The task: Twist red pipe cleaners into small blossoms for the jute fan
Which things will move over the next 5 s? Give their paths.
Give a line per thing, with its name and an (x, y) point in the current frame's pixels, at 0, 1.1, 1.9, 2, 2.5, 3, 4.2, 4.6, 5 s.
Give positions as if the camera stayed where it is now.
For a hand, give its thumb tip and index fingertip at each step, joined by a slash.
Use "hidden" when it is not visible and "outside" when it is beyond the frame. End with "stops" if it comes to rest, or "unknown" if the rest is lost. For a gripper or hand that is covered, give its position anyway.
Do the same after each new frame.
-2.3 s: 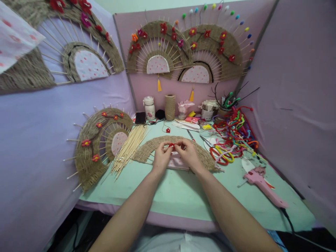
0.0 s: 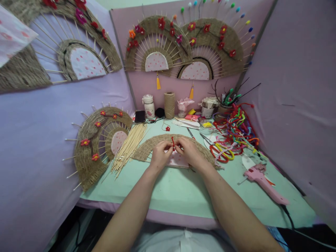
left hand: (172, 147)/(175, 147) (172, 148)/(174, 147) (174, 145)/(174, 143) (173, 145)/(174, 143) (170, 141)/(170, 141) stops
right hand: (176, 146)/(175, 147) (175, 147)/(176, 149) (176, 144)/(176, 145) (176, 144)/(176, 145) (178, 139)/(175, 141) (176, 144)/(175, 146) (178, 141)/(175, 143) (174, 146)/(175, 151) (178, 142)/(177, 145)

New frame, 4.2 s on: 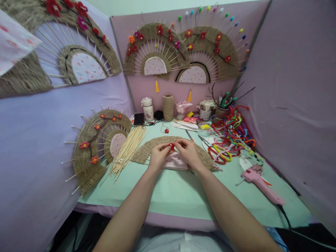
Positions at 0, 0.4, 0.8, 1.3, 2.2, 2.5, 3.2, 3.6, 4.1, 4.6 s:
right hand: (176, 143)/(174, 146) (173, 148)/(174, 153) (177, 144)/(176, 147) (177, 142)/(176, 143) (172, 148)/(170, 146) (173, 147)/(170, 148) (174, 147)/(170, 147) (176, 145)/(172, 142) (174, 145)/(173, 146) (176, 142)/(172, 142)

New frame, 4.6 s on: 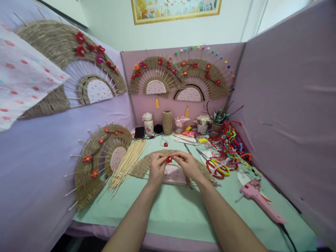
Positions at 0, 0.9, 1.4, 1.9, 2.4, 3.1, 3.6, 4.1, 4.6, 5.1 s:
right hand: (175, 156)/(171, 156) (170, 164)/(168, 154) (173, 159)/(171, 155) (173, 160)/(171, 160) (172, 163)/(167, 162) (174, 158)/(171, 158) (174, 160)/(171, 161) (175, 161)/(173, 162) (177, 154)/(174, 156) (174, 156)/(171, 156)

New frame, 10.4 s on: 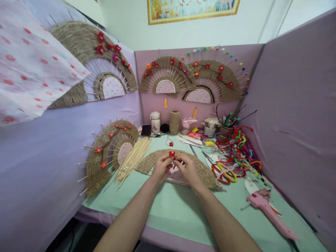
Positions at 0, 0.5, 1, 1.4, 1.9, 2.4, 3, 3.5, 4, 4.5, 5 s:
red pipe cleaner blossom: (172, 154) (174, 156) (175, 157) (174, 156) (174, 157) (175, 158) (174, 158) (176, 160) (176, 160) (175, 158) (177, 162)
left hand: (174, 156)/(175, 156) (176, 158)/(178, 161) (177, 159)/(178, 163) (175, 159)/(178, 160) (173, 158)/(176, 156) (173, 158)/(177, 159) (175, 157)/(177, 159) (176, 159)/(179, 161) (178, 159)/(178, 163) (176, 159)/(176, 159) (179, 161)/(179, 163)
right hand: (175, 160)/(174, 162) (178, 159)/(175, 156) (180, 159)/(175, 158) (180, 159)/(175, 157) (180, 155)/(178, 158) (179, 157)/(177, 159) (180, 155)/(178, 157) (180, 159)/(178, 161) stops

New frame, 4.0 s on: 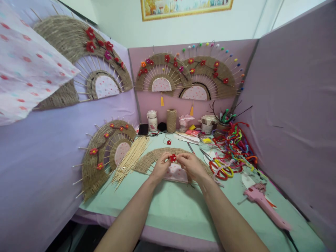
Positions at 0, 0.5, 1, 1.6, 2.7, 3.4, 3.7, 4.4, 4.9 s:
red pipe cleaner blossom: (173, 158) (172, 156) (174, 160) (174, 161) (170, 153) (172, 154) (164, 150) (167, 154) (174, 153)
left hand: (175, 157)/(176, 161) (173, 157)/(173, 157) (176, 159)/(176, 161) (176, 161)/(177, 164) (169, 154)/(170, 154) (171, 156)/(172, 156) (164, 151)/(164, 150) (168, 154)/(166, 154) (167, 152)/(167, 150)
right hand: (177, 157)/(176, 160) (175, 158)/(176, 161) (176, 157)/(176, 159) (179, 153)/(177, 160) (173, 159)/(171, 156) (176, 157)/(173, 157) (176, 157)/(174, 150) (173, 155)/(170, 156) (178, 154)/(176, 156)

